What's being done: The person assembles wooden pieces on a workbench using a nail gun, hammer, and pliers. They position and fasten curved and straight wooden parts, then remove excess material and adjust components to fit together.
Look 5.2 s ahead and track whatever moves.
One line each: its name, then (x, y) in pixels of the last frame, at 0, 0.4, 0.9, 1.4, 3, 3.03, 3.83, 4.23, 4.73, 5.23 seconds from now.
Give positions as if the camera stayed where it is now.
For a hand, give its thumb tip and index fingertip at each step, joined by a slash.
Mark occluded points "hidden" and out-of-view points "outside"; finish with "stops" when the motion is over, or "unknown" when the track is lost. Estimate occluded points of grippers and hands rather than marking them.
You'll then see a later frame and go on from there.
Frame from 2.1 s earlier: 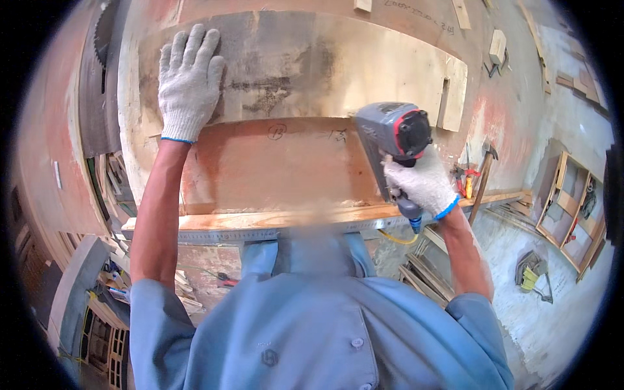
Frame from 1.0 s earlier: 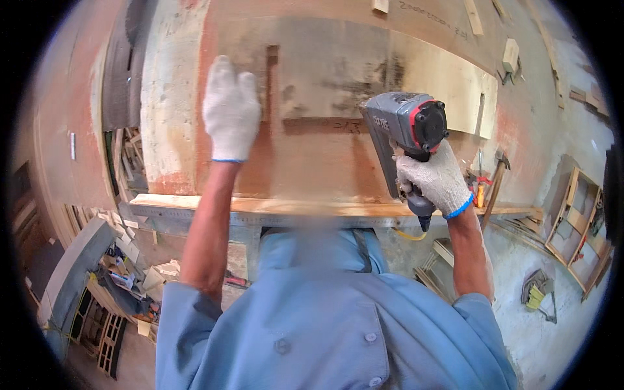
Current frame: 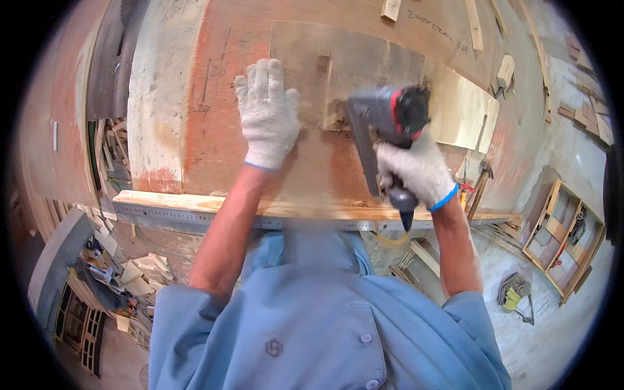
slotted plywood panel: (409, 94) (414, 83) (395, 79) (403, 90) (414, 99) (416, 99) (422, 113) (466, 165) (453, 144) (453, 138)
gray pneumatic nail gun: (390, 135) (391, 70) (391, 70) (392, 150) (390, 184) stops
wooden-handled claw hammer: (480, 190) (480, 190) (480, 190) (480, 190) (458, 214) (452, 216) (337, 188) (361, 200) (448, 203) (464, 168)
left hand: (292, 93)/(275, 61) (291, 94)/(277, 62) (292, 31)/(284, 12) (297, 24)/(289, 25) (273, 12)/(256, 20) (276, 13)/(258, 19) (289, 29)/(273, 39) (318, 110)/(324, 74) (320, 82)/(318, 57) (327, 81)/(324, 58)
right hand: (376, 149)/(379, 147) (382, 76)/(380, 83) (384, 74)/(379, 78) (390, 163)/(384, 162) (437, 233)/(436, 236) (428, 239)/(429, 240) (317, 228)/(325, 229) (341, 241)/(350, 240) (408, 240)/(417, 230) (429, 227)/(438, 219)

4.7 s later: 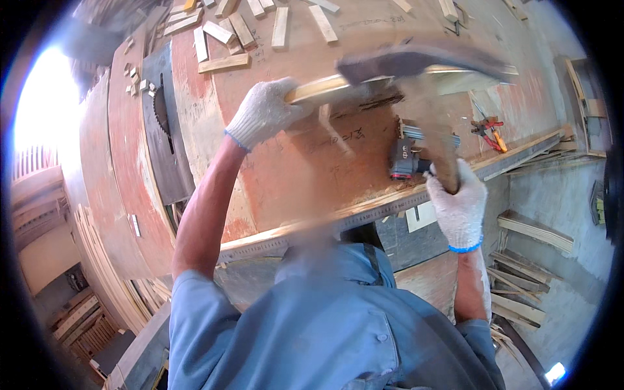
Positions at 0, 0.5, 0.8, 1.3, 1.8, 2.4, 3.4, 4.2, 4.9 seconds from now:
slotted plywood panel: (405, 86) (402, 82) (400, 79) (397, 78) (403, 76) (400, 75) (400, 68) (387, 89) (385, 89)
wooden-handled claw hammer: (434, 127) (403, 92) (367, 97) (431, 79) (507, 86) (541, 95) (471, 136) (467, 156) (467, 156)
left hand: (305, 109)/(297, 96) (308, 106)/(300, 94) (312, 102)/(298, 92) (306, 101)/(294, 91) (305, 102)/(294, 88) (308, 96)/(294, 85) (305, 90)/(288, 82) (296, 115)/(289, 120) (335, 176)/(315, 143)
right hand: (429, 178)/(434, 167) (422, 148)/(427, 140) (425, 141)/(432, 128) (445, 137)/(453, 128) (471, 136)/(475, 129) (464, 129)/(464, 126) (460, 159)/(462, 161) (424, 183)/(422, 157) (426, 172)/(429, 154)

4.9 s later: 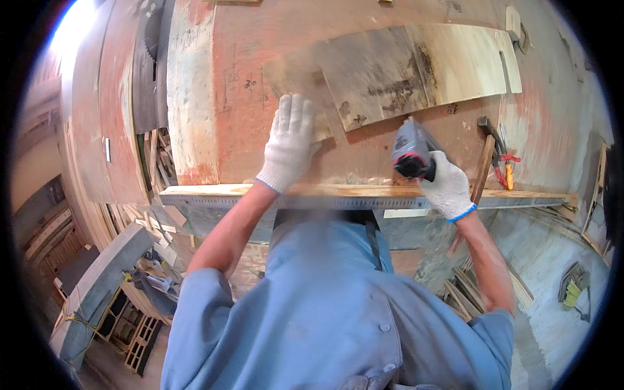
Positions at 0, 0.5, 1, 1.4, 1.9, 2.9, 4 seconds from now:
gray pneumatic nail gun: (415, 156) (355, 96) (286, 61) (286, 71) (264, 75) (245, 217) (152, 160)
silver strip of nails: (107, 149) (107, 149) (107, 149) (107, 149) (107, 149) (107, 149) (115, 139)
left hand: (319, 145)/(307, 103) (318, 140)/(314, 105) (323, 140)/(320, 109) (324, 141)/(322, 110) (327, 142)/(326, 112) (318, 250)/(329, 206) (120, 146)/(118, 148)
right hand: (421, 177)/(431, 159) (393, 121)/(399, 132) (325, 79)/(334, 84) (329, 89)/(337, 98) (306, 91)/(316, 93) (300, 203)/(283, 177) (217, 154)/(224, 151)

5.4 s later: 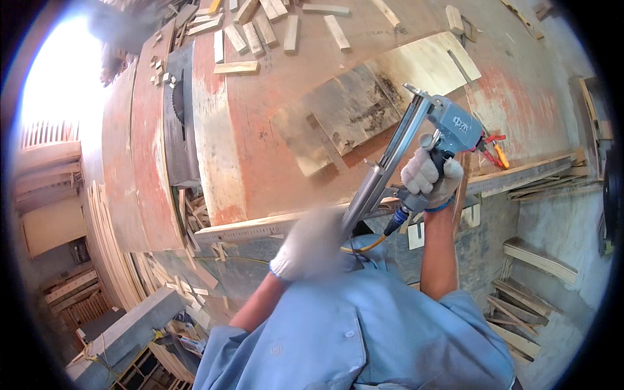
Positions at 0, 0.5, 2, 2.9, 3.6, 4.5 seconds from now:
gray pneumatic nail gun: (437, 141) (417, 129) (299, 112) (332, 168) (331, 132) (354, 124)
left hand: (346, 231)/(348, 220) (346, 233)/(348, 218) (316, 167)/(310, 153) (274, 198)/(268, 192) stops
right hand: (451, 164)/(421, 135) (431, 149)/(395, 123) (303, 124)/(310, 127) (336, 181)/(342, 179) (333, 147)/(341, 149) (355, 139)/(362, 144)

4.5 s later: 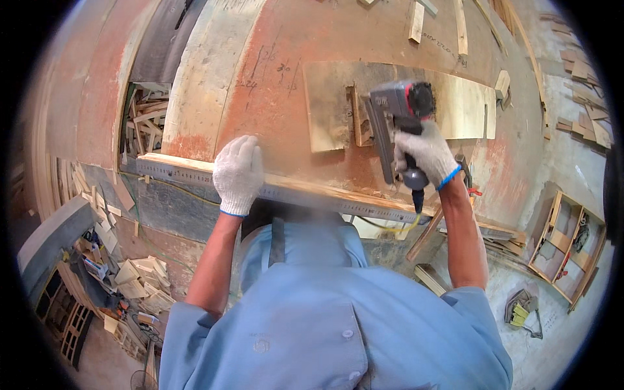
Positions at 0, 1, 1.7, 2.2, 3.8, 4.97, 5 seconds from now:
slotted plywood panel: (414, 103) (414, 103) (414, 103) (413, 88) (430, 116) (436, 81) (436, 81)
gray pneumatic nail gun: (402, 122) (394, 170) (447, 189) (405, 180) (471, 163) (475, 188) (475, 188)
left hand: (256, 148)/(254, 140) (257, 150)/(255, 137) (316, 115)/(335, 85) (300, 62)/(291, 60) (366, 85)/(364, 69) (345, 92)/(353, 62) (345, 97)/(353, 67)
right hand: (394, 137)/(396, 145) (392, 189)/(394, 189) (441, 193)/(435, 194) (394, 193)/(417, 179) (465, 166)/(467, 168) (440, 193)/(451, 194) (441, 194)/(451, 195)

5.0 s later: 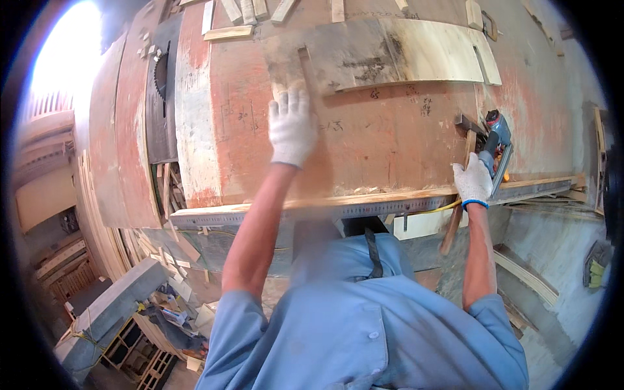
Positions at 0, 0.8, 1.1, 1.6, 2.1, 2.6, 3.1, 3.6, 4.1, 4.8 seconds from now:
slotted plywood panel: (385, 54) (385, 54) (385, 54) (385, 54) (385, 54) (385, 54) (387, 55) (396, 55) (315, 173) (230, 373)
wooden-handled claw hammer: (465, 166) (462, 164) (412, 113) (341, 93) (357, 127) (407, 158) stops
left hand: (307, 113)/(297, 86) (286, 118)/(282, 94) (286, 120)/(282, 94) (292, 121)/(290, 96) (287, 123)/(284, 100) (270, 102)/(262, 93) (273, 93)/(268, 100) (248, 86)/(259, 85) (197, 233)/(202, 218) (292, 363)/(295, 363)
right hand: (457, 165)/(471, 162) (457, 151)/(461, 156) (412, 127)/(420, 131) (373, 101)/(379, 94) (387, 143)/(393, 137) (450, 104)/(454, 106) (493, 71)/(490, 82) (546, 94)/(540, 100) (551, 82)/(540, 88) (317, 371)/(308, 363)

